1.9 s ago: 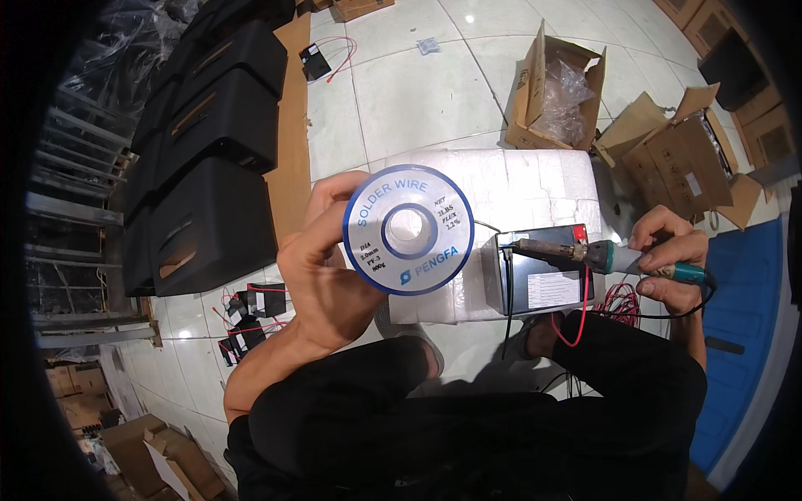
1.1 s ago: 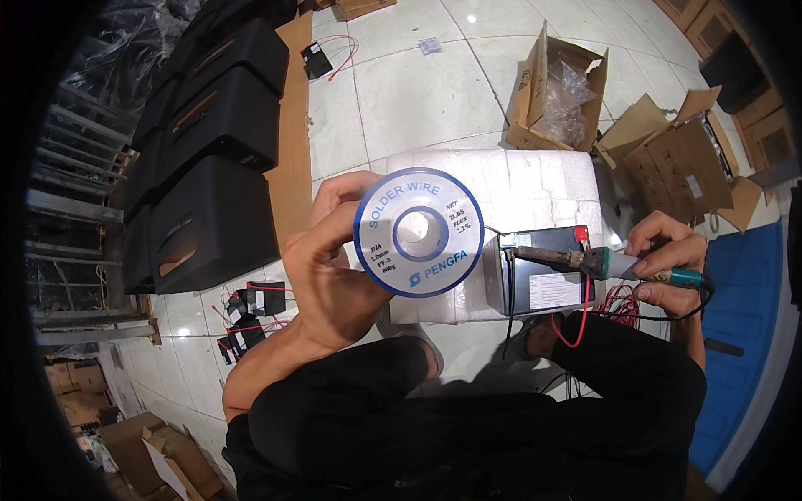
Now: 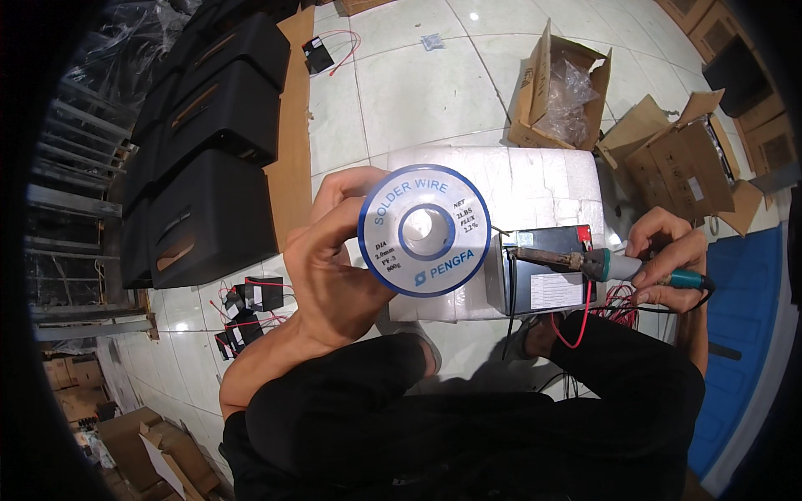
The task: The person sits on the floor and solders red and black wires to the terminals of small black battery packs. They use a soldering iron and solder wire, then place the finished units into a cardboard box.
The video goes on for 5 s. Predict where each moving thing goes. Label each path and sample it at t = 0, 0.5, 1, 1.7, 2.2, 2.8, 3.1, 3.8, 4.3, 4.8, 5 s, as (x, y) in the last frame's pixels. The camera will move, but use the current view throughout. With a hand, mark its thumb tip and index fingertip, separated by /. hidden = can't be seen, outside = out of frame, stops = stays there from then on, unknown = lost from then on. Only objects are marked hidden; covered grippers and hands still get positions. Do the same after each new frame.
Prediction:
blue solder wire spool: (424, 230) (424, 230) (426, 229) (427, 230) (425, 230) (424, 229) (422, 229) (370, 206) (366, 163) (301, 201) hidden
teal-handled soldering iron: (608, 266) (609, 262) (608, 264) (608, 263) (607, 258) (607, 273) (616, 269) (714, 221) (715, 231) (717, 265) (721, 283)
right hand: (632, 313)/(635, 283) (634, 309)/(636, 281) (641, 309)/(642, 294) (637, 317)/(639, 289) (637, 307)/(642, 286) (636, 319)/(637, 316) (644, 315)/(650, 314) (729, 283)/(731, 256) (724, 281)/(727, 258) (723, 279)/(723, 254) (725, 311)/(726, 291)

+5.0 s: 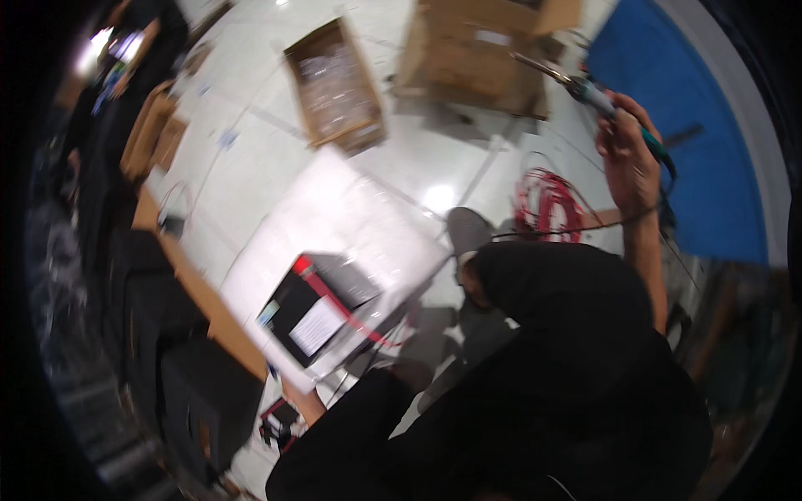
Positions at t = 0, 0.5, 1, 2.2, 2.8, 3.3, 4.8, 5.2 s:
teal-handled soldering iron: (594, 96) (597, 135) (545, 132) hidden hidden hidden hidden hidden
black battery with red and black wires: (309, 307) (309, 307) (309, 307) (314, 308) (315, 316) (305, 325) (310, 317) (307, 317)
left hand: (291, 346)/(293, 347) (411, 320)/(412, 321) (390, 336)/(392, 338) (356, 327)/(276, 274) (351, 312)/(293, 306) (347, 314)/(292, 307) (344, 304)/(283, 305) (338, 306)/(282, 304)
right hand: (626, 119)/(610, 97) (596, 153)/(594, 143) (540, 146)/(539, 139) (379, 262)/(351, 249) (365, 347)/(367, 331) (374, 365)/(382, 336) (357, 292)/(379, 266) (362, 282)/(375, 262)

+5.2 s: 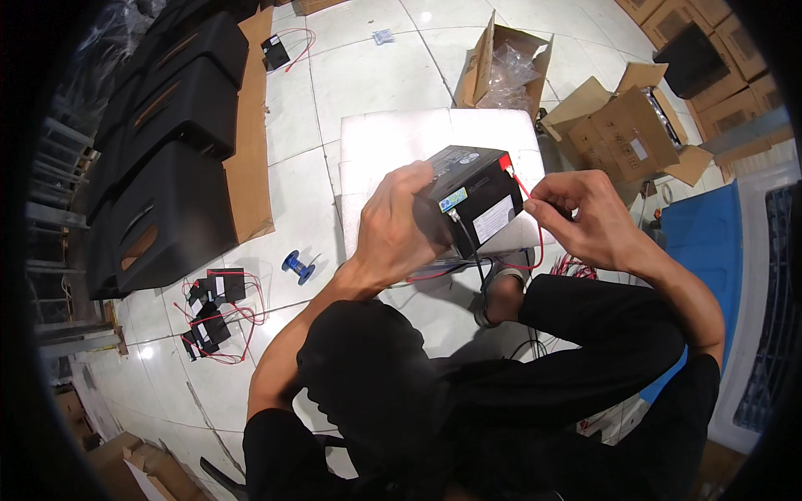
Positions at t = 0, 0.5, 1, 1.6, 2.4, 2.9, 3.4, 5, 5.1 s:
black battery with red and black wires: (471, 199) (477, 202) (486, 203) (468, 172) (514, 150) (498, 113) (445, 95) (275, 75) (275, 75)
left hand: (445, 220)/(428, 175) (449, 221)/(436, 181) (450, 224)/(446, 182) (452, 221)/(414, 160) (472, 208)/(439, 157) (476, 184)/(426, 138) (439, 168)/(367, 136) (313, 149)/(278, 148) (318, 155)/(287, 153)
right hand: (530, 210)/(533, 207) (529, 211)/(535, 212) (531, 216)/(541, 217) (536, 193)/(546, 198) (537, 227)/(554, 228) (538, 165)/(533, 158) (568, 156)/(569, 154) (545, 214)/(530, 199) (546, 212)/(531, 197)

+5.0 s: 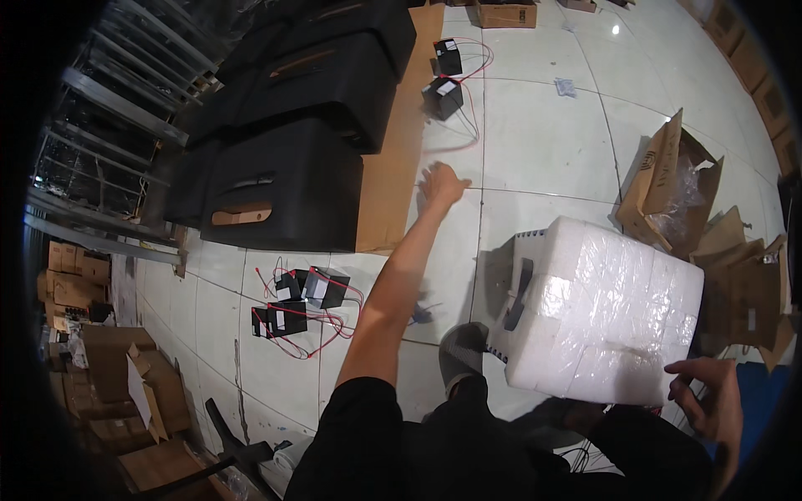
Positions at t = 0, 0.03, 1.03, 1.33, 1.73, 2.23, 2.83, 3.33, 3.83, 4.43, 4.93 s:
black battery without wires: hidden hidden hidden hidden hidden hidden hidden (714, 376) (621, 336) (624, 338) (626, 343)
clear plastic bag: hidden hidden hidden hidden hidden hidden hidden (741, 345) (605, 363) (609, 380) (608, 383)
left hand: (468, 181)/(431, 163) (472, 191)/(438, 172) (546, 367)/(574, 357) (548, 373)/(569, 363) (546, 370)/(566, 363) (548, 372)/(569, 365) (564, 376)/(583, 370) (670, 371)/(676, 259) (593, 383)/(599, 295) (603, 390)/(616, 295) (596, 382)/(609, 306)
right hand: (674, 393)/(672, 374) (676, 391)/(673, 373) (699, 370)/(700, 354) (783, 285)/(783, 280) (745, 269)/(753, 262) (750, 268)/(755, 272) unknown

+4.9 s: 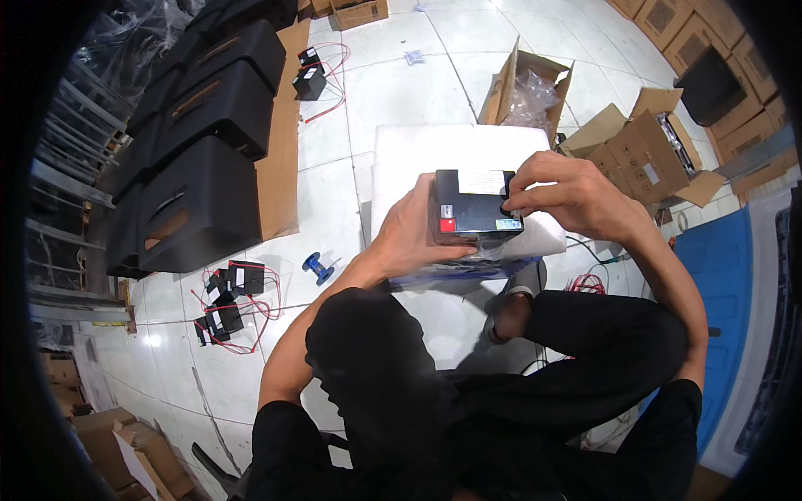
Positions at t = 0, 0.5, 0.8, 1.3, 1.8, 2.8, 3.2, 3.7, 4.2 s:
black battery without wires: (479, 207) (479, 205) (479, 204) (472, 215) (474, 208) (473, 207) (469, 204) (538, 149) (497, 171)
clear plastic bag: (482, 249) (483, 246) (481, 244) (482, 248) (482, 252) (483, 247) (462, 252) (438, 185) (406, 176)
left hand: (468, 251)/(445, 182) (472, 253)/(446, 179) (467, 249)/(445, 185) (469, 252)/(447, 191) (470, 252)/(446, 183) (466, 251)/(443, 187) (466, 252)/(448, 185) (413, 190)/(408, 180) (391, 190)/(391, 180)
right hand: (530, 210)/(505, 203) (538, 160)/(533, 148) (490, 182)/(470, 172) (472, 210)/(440, 210) (527, 117)/(502, 100) (548, 90)/(544, 73) (474, 252)/(467, 168) (538, 154)/(555, 117) (482, 183)/(500, 122)

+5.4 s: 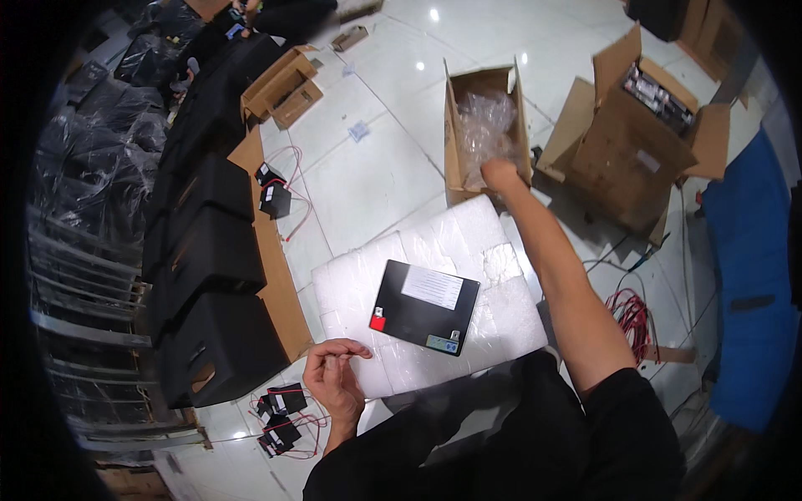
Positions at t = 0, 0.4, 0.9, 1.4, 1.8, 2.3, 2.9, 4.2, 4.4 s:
black battery without wires: (424, 307) (424, 307) (424, 307) (429, 304) (409, 311) (421, 301) (403, 321) (411, 317) (402, 308)
left hand: (331, 355)/(343, 350) (345, 347)/(353, 347) (358, 330)/(368, 332) (363, 323)/(373, 325) (424, 346)/(395, 311) (427, 346)/(387, 297) (433, 356)/(369, 299) (414, 354)/(363, 292) (403, 351)/(351, 295)
right hand: (486, 179)/(489, 181) (480, 177)/(481, 175) (483, 163)/(488, 151) (446, 344)/(449, 230) (412, 357)/(440, 229) (432, 349)/(442, 247) (415, 363)/(474, 300) (466, 237)/(424, 258) (551, 242)/(526, 246)

